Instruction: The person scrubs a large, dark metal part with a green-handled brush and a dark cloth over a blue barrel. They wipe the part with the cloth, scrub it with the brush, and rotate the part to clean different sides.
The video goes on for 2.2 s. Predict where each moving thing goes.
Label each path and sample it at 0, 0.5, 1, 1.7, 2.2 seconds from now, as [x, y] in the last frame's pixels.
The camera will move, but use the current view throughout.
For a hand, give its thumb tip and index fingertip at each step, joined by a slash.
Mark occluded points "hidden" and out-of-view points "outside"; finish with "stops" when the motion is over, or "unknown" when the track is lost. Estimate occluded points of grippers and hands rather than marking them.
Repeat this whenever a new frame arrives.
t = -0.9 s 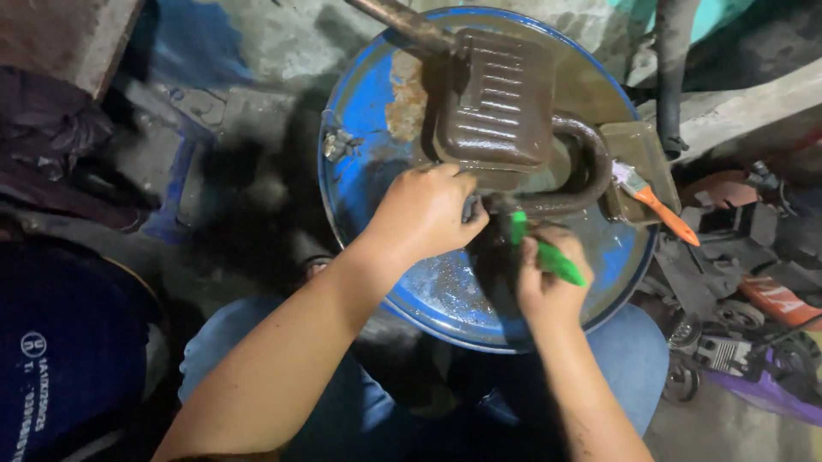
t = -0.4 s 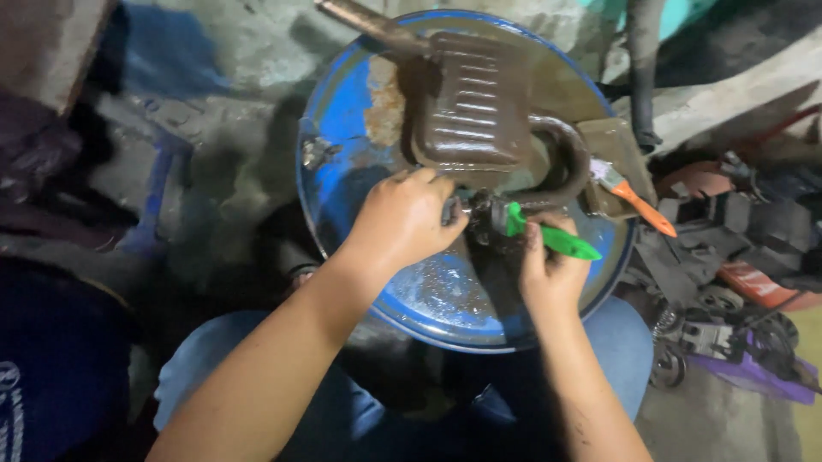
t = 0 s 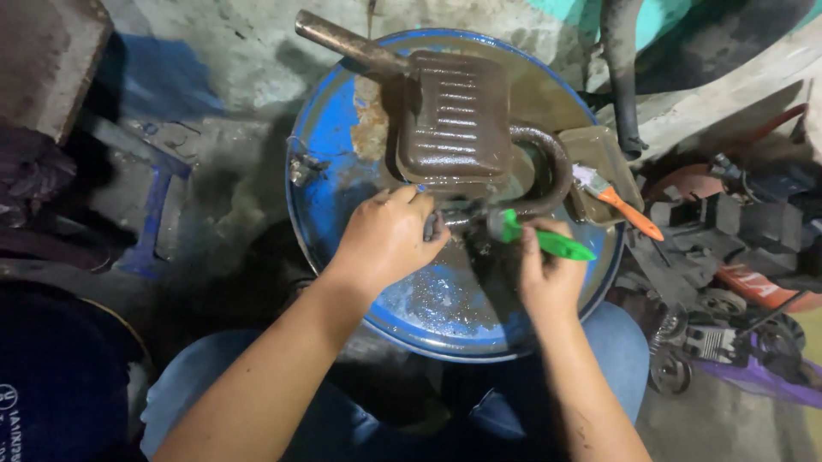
green-handled brush: [533, 235] [508, 243] [477, 235] [477, 172] [501, 236]
left hand: [434, 219]/[422, 219] [425, 221]/[414, 225] [425, 227]/[413, 238] [425, 231]/[414, 235] [420, 227]/[410, 227]
right hand: [528, 232]/[528, 228] [501, 240]/[498, 235] [460, 233]/[461, 226] [460, 186]/[468, 181] [487, 234]/[492, 223]

